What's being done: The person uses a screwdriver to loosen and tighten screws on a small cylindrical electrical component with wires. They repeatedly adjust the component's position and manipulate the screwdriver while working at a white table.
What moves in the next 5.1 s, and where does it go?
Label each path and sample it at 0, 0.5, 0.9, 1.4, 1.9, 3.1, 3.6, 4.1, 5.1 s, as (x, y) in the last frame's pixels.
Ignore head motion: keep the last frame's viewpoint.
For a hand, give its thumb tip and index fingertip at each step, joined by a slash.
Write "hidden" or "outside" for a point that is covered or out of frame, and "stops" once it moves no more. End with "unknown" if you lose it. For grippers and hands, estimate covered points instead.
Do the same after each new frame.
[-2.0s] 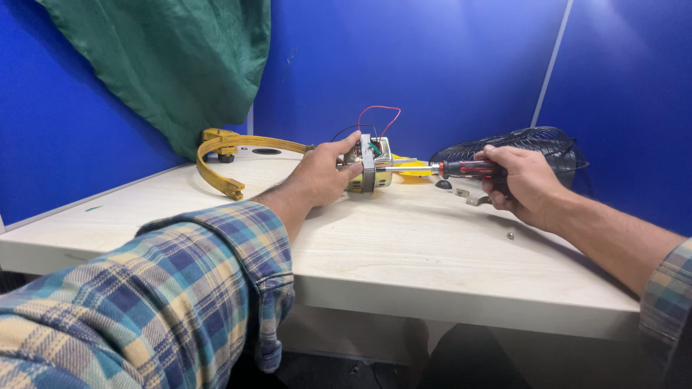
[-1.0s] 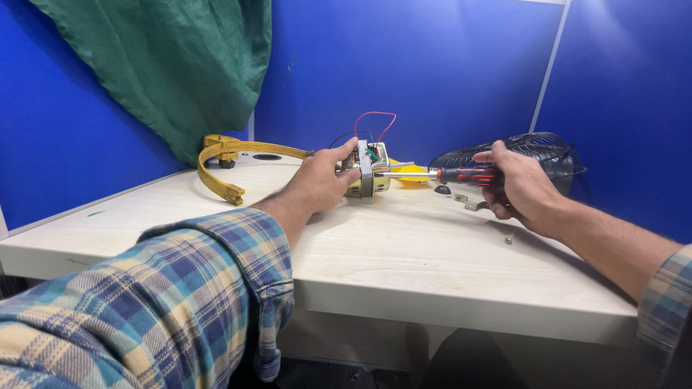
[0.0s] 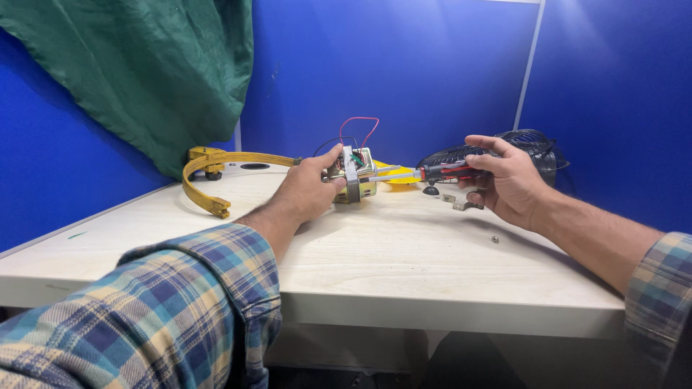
red and black screwdriver: (429, 174) (430, 175) (429, 177) (432, 174) (434, 173) (436, 173) (444, 170) (442, 172) (451, 175)
right hand: (471, 158)/(467, 142) (465, 157)/(457, 154) (472, 155)/(459, 161) (474, 160)/(466, 146) (474, 168)/(468, 143) (477, 159)/(470, 149) (486, 156)/(480, 146) (483, 157)/(478, 148) (492, 157)/(488, 146)

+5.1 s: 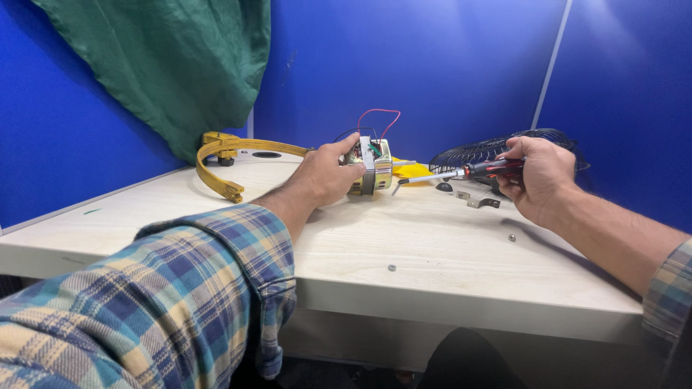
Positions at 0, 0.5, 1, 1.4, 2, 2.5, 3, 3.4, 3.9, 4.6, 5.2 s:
red and black screwdriver: (467, 172) (468, 167) (472, 178) (451, 207) (473, 177) (484, 173) (489, 168) (493, 175) (447, 194) stops
small metal nut: (391, 267) (391, 267) (391, 267) (392, 262) (404, 194) hidden hidden hidden hidden (448, 174) (444, 174)
long thin metal screw: (396, 189) (398, 176) hidden hidden hidden hidden hidden hidden hidden (444, 171) (441, 173)
left hand: (362, 167)/(353, 135) (404, 186)/(394, 168) (379, 191)/(379, 195) (379, 190)/(379, 195) (386, 187)/(389, 189) (416, 178)/(418, 176) (420, 179)/(419, 173) (434, 187)/(435, 184) (436, 181)/(434, 179) (442, 173)/(437, 174) (437, 167)/(437, 167)
right hand: (511, 155)/(508, 144) (512, 152)/(510, 145) (505, 157)/(492, 145) (476, 175)/(465, 163) (513, 158)/(510, 152) (527, 153)/(528, 156) (536, 149)/(542, 154) (541, 149)/(547, 152) (472, 203)/(474, 197) (454, 181)/(451, 178) (454, 179)/(453, 178)

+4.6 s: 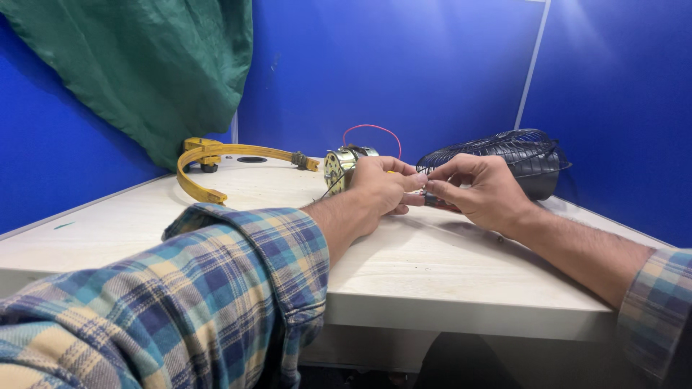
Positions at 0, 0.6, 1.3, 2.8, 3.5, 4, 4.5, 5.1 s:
right hand: (432, 185)/(429, 182) (432, 183)/(431, 182) (435, 179)/(434, 177) (436, 167)/(430, 186) (459, 137)/(430, 190) (466, 137)/(428, 175) (465, 136)/(428, 176) (434, 166)/(425, 177)

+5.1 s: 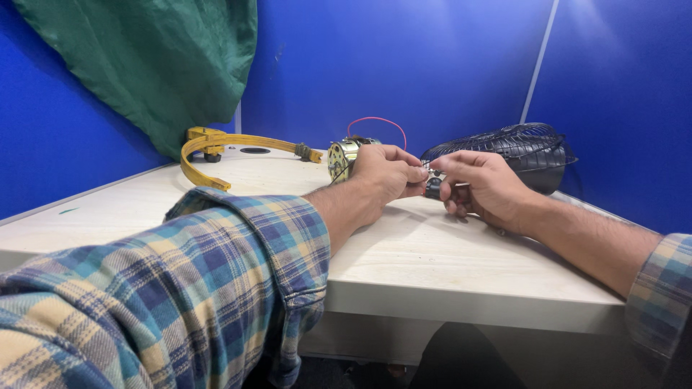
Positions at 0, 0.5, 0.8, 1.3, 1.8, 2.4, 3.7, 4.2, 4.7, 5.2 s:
cylindrical metal fan motor with wires: (347, 159) (347, 159) (347, 159) (347, 159) (347, 159) (347, 159) hidden (363, 164) (354, 165) (357, 162)
left hand: (424, 172)/(421, 170) (423, 170)/(424, 168) (426, 169)/(429, 176) (417, 164)/(420, 170) (417, 164)/(420, 172) (416, 164)/(418, 172) (395, 132)/(397, 126) (360, 193)/(349, 137) (347, 136)/(326, 165) (328, 133)/(313, 157)
right hand: (442, 159)/(433, 170) (440, 171)/(436, 175) (438, 173)/(432, 175) (438, 180)/(431, 172) (439, 180)/(430, 174) (440, 180)/(430, 170) (482, 177)/(480, 174) (464, 203)/(458, 185) (455, 186)/(455, 176) (457, 181)/(455, 175)

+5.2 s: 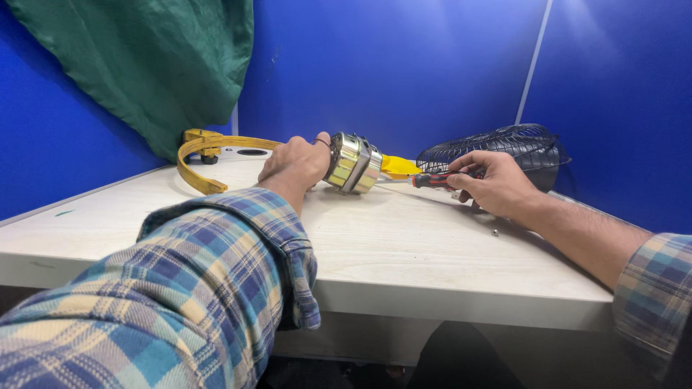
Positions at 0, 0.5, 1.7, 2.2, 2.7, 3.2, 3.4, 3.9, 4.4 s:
cylindrical metal fan motor with wires: (353, 163) (345, 164) (344, 164) (346, 163) (367, 171) stops
red and black screwdriver: (421, 180) (429, 176) (454, 153) (432, 159) (440, 152) (443, 154) stops
left hand: (323, 135)/(309, 159) (354, 160)/(334, 134) (333, 131)/(306, 155) (352, 146)/(338, 136) (364, 166)/(359, 138) (361, 153)/(360, 152) stops
right hand: (451, 181)/(449, 175) (460, 168)/(460, 163) (504, 135)/(500, 137) (484, 136)/(480, 139) (493, 135)/(488, 139) (495, 140)/(490, 142) (493, 138)/(490, 142) (491, 140)/(486, 144) (490, 141)/(483, 150)

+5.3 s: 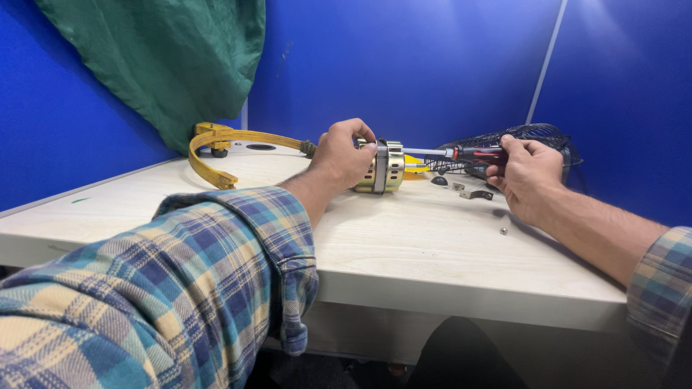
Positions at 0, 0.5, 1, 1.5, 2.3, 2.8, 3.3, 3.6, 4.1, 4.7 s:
right hand: (506, 139)/(498, 148) (505, 140)/(500, 146) (505, 142)/(502, 148) (500, 142)/(496, 150) (509, 151)/(499, 143) (508, 134)/(492, 148) (502, 119)/(481, 142) (503, 148)/(494, 135) (503, 140)/(486, 148) (493, 142)/(487, 154)

